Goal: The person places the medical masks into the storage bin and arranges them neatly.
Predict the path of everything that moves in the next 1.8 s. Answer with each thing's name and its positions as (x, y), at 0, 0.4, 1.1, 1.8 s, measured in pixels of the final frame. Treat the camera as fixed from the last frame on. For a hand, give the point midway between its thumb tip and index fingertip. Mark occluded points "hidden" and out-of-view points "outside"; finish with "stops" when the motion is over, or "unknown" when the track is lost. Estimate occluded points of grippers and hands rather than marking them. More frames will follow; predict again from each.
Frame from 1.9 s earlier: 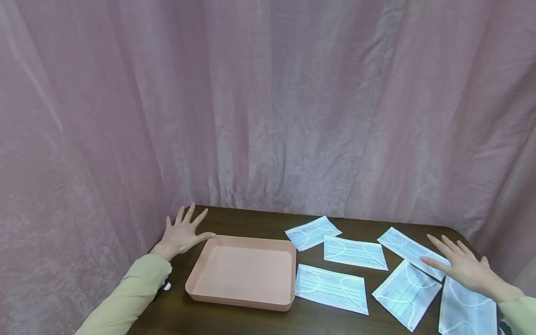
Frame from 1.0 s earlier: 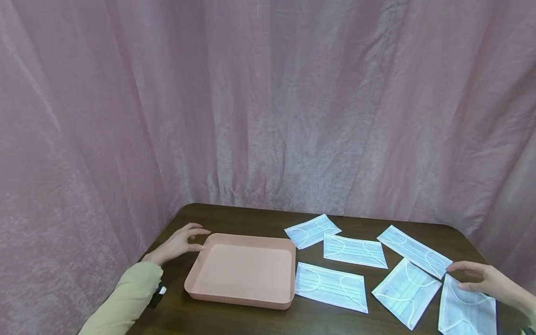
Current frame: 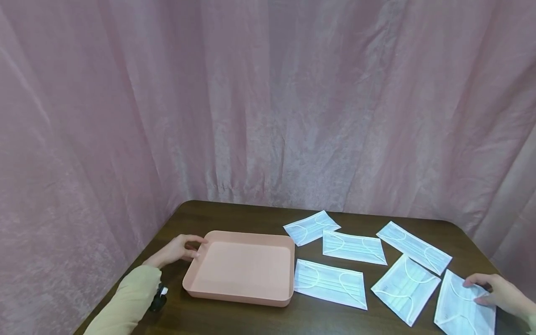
light blue medical mask: (465, 307) (460, 306) (455, 292) (401, 254)
right hand: (464, 293) (463, 290) (458, 265) (417, 235)

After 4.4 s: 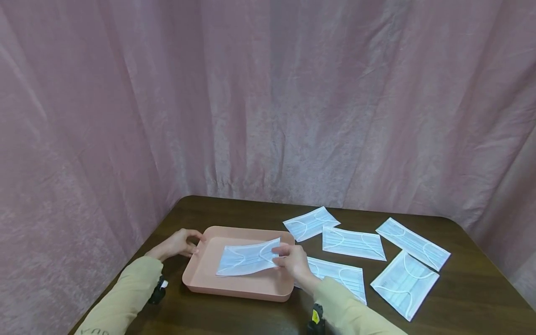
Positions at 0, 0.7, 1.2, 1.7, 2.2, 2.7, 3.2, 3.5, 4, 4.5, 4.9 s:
light blue medical mask: (332, 276) (332, 276) (332, 276) (332, 276) (332, 276) (332, 276) (332, 276) (332, 276) (330, 277) (331, 276) (341, 261)
right hand: (271, 254) (264, 262) (264, 267) (265, 268) (271, 256) (303, 245) (329, 258) (339, 265) (345, 268) (348, 266) (360, 250)

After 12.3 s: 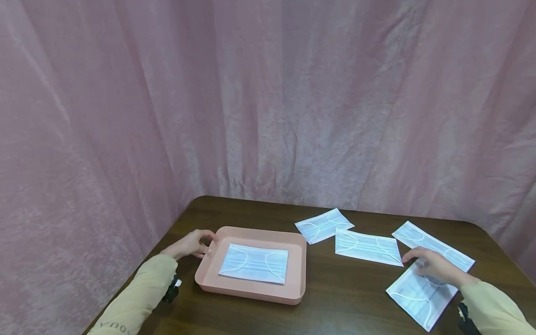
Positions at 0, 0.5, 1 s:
right hand: (405, 266) (414, 271) (419, 271)

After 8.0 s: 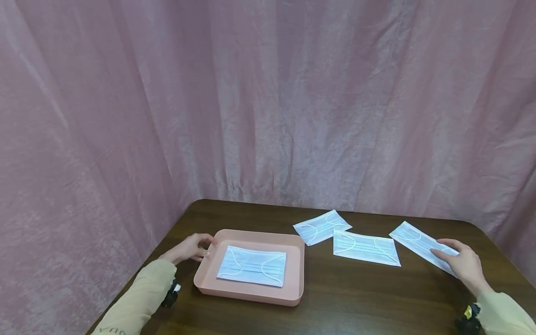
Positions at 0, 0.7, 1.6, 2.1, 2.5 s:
right hand: (431, 243) (444, 253) (450, 258) (451, 254) (451, 250)

